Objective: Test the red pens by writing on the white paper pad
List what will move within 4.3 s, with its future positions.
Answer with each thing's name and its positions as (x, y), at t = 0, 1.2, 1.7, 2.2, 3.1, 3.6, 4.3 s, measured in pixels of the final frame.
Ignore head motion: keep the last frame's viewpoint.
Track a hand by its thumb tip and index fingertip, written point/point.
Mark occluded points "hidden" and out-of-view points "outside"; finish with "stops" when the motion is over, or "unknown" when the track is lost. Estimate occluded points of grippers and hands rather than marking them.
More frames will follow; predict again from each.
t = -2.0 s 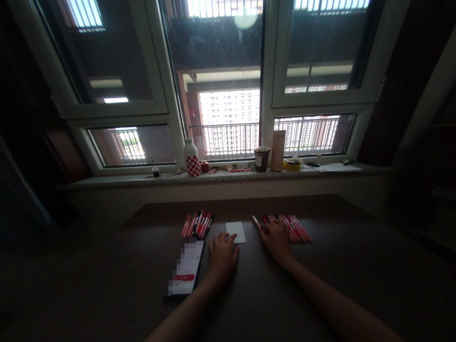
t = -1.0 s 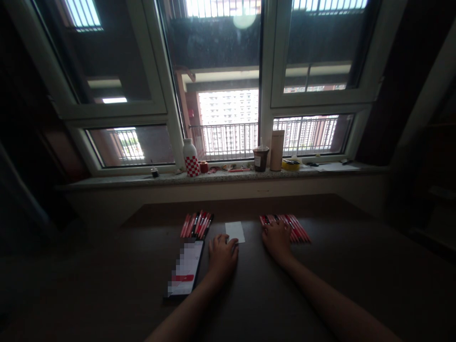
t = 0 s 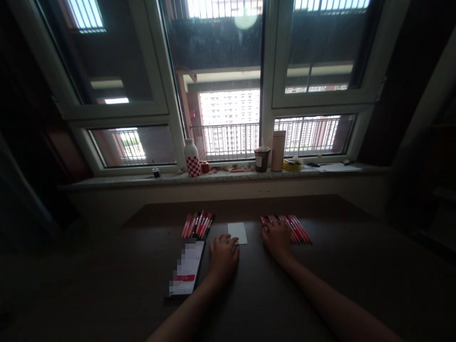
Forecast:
pen with black grip: (210, 225) (210, 225) (216, 225) (223, 227) (221, 229) (226, 229) (233, 227)
left hand: (237, 248)/(238, 240) (230, 242)/(218, 232) (230, 241)/(218, 230) (230, 242)/(221, 233) (226, 244)/(226, 240) (224, 238)/(226, 234) (224, 236)/(227, 232)
right hand: (265, 229)/(263, 226) (248, 244)/(244, 244) (249, 244)/(244, 244) (248, 244)/(244, 244) (248, 244)/(244, 242) (248, 245)/(243, 242) (248, 244)/(242, 235)

